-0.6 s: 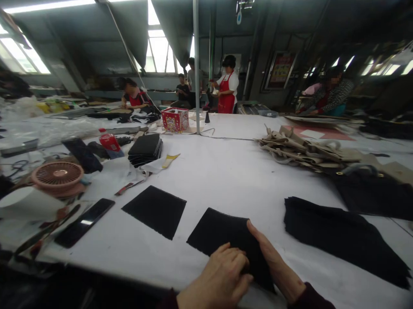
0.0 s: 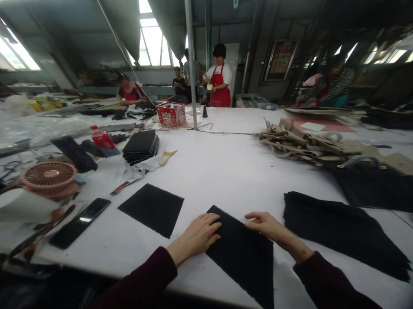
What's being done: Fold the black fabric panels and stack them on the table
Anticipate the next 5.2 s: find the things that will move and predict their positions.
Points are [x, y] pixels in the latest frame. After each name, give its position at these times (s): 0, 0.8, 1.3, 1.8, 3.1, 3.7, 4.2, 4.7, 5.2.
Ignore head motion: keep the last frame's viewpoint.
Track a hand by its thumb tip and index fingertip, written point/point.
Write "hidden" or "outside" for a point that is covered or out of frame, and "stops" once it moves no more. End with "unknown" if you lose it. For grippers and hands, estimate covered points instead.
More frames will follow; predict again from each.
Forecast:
black fabric panel: [242, 253] [239, 254] [230, 242] [228, 236] [222, 235] [224, 238] [226, 241] [226, 243] [224, 239]
left hand: [219, 238]/[224, 227] [216, 231]/[222, 223] [214, 218]/[219, 213] [212, 215]/[218, 205] [210, 215]/[216, 205] [209, 215]/[216, 206] [210, 216]/[217, 206] [211, 217]/[220, 206] [214, 218]/[222, 206]
right hand: [246, 226]/[244, 220] [228, 216]/[226, 213] [223, 212]/[217, 209] [221, 215]/[216, 208] [218, 215]/[214, 208] [220, 214]/[214, 210] [225, 214]/[219, 210] [228, 217]/[222, 213] [230, 215]/[223, 211]

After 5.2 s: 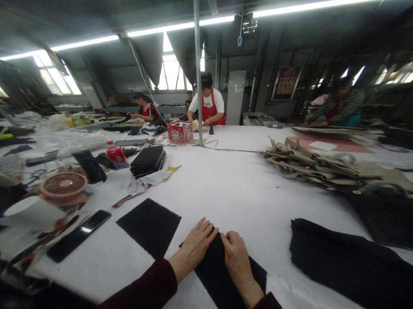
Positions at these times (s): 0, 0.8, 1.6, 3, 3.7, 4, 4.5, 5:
left hand: [210, 243]/[220, 230] [211, 240]/[221, 231] [214, 238]/[223, 231] [219, 246]/[231, 237] [226, 252]/[238, 244] [230, 256]/[245, 249] [233, 261]/[252, 257] [237, 266]/[257, 262]
right hand: [227, 241]/[220, 236] [230, 242]/[223, 236] [231, 242]/[224, 237] [239, 253]/[231, 245] [249, 262]/[241, 255] [254, 267]/[245, 258] [259, 273]/[250, 260] [266, 279]/[259, 270]

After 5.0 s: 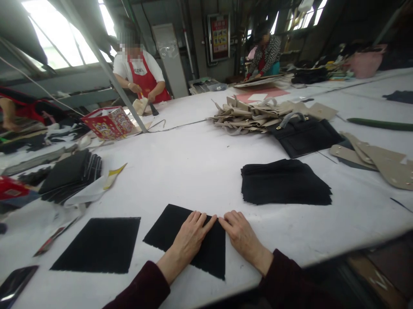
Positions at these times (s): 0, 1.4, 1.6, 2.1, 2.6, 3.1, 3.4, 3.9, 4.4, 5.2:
left hand: [201, 229]/[217, 217] [217, 223]/[218, 223] [218, 224]/[219, 226] [212, 212]/[216, 213] [212, 222]/[214, 216] [211, 223]/[212, 218] [211, 223]/[214, 216] [212, 224]/[218, 220] [211, 227]/[219, 218] [209, 228]/[218, 219]
right hand: [225, 225]/[219, 222] [224, 237]/[218, 233] [225, 237]/[220, 237] [224, 237]/[218, 230] [226, 223]/[219, 218] [221, 220]/[219, 224] [223, 220]/[217, 219] [225, 224]/[217, 220] [226, 226]/[218, 221] [229, 229]/[217, 218]

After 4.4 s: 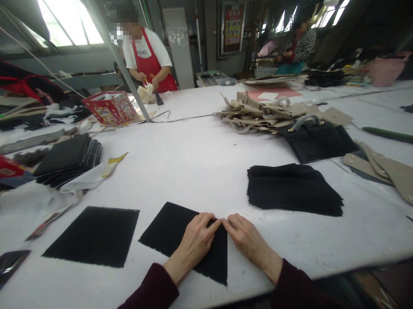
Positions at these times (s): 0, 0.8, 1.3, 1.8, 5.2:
black fabric panel: [188, 239] [188, 239] [179, 231] [188, 238] hidden
black fabric panel: [96, 235] [96, 235] [96, 235] [96, 235] [131, 239]
left hand: [213, 228]/[223, 220] [212, 230]/[222, 221] [212, 228]/[216, 219] [184, 229]/[195, 213] [153, 252]/[152, 232]

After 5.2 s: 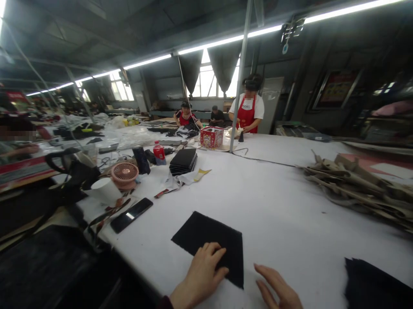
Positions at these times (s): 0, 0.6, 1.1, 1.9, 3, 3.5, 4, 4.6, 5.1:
black fabric panel: [212, 242] [252, 289] [251, 287] [244, 280] [244, 279] [239, 276] [233, 278] [235, 278] [239, 280]
left hand: [224, 268]/[227, 249] [224, 266]/[230, 258] [226, 259]/[230, 254] [223, 257]/[226, 254] [223, 257]/[226, 255] [222, 255]/[224, 255] stops
right hand: [261, 285]/[255, 269] outside outside unknown

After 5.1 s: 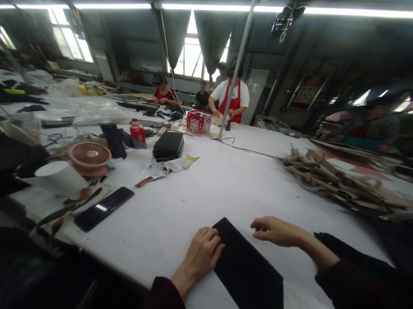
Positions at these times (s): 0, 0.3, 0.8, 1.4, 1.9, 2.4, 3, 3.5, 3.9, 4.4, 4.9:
black fabric panel: [247, 268] [244, 266] [243, 264] [236, 265] [235, 261] stops
left hand: [222, 244]/[223, 246] [223, 246]/[226, 242] [223, 245]/[226, 242] [225, 221]/[229, 216] [227, 221]/[231, 218] [221, 216]/[229, 216] [219, 213]/[227, 212] [219, 228]/[229, 221] [219, 229]/[228, 221] [219, 228]/[227, 221] [219, 226]/[225, 219]
right hand: [255, 233]/[251, 230] [240, 230]/[241, 230] [238, 232]/[240, 229] [235, 229]/[237, 225] [235, 227]/[233, 223] [236, 228]/[230, 223] stops

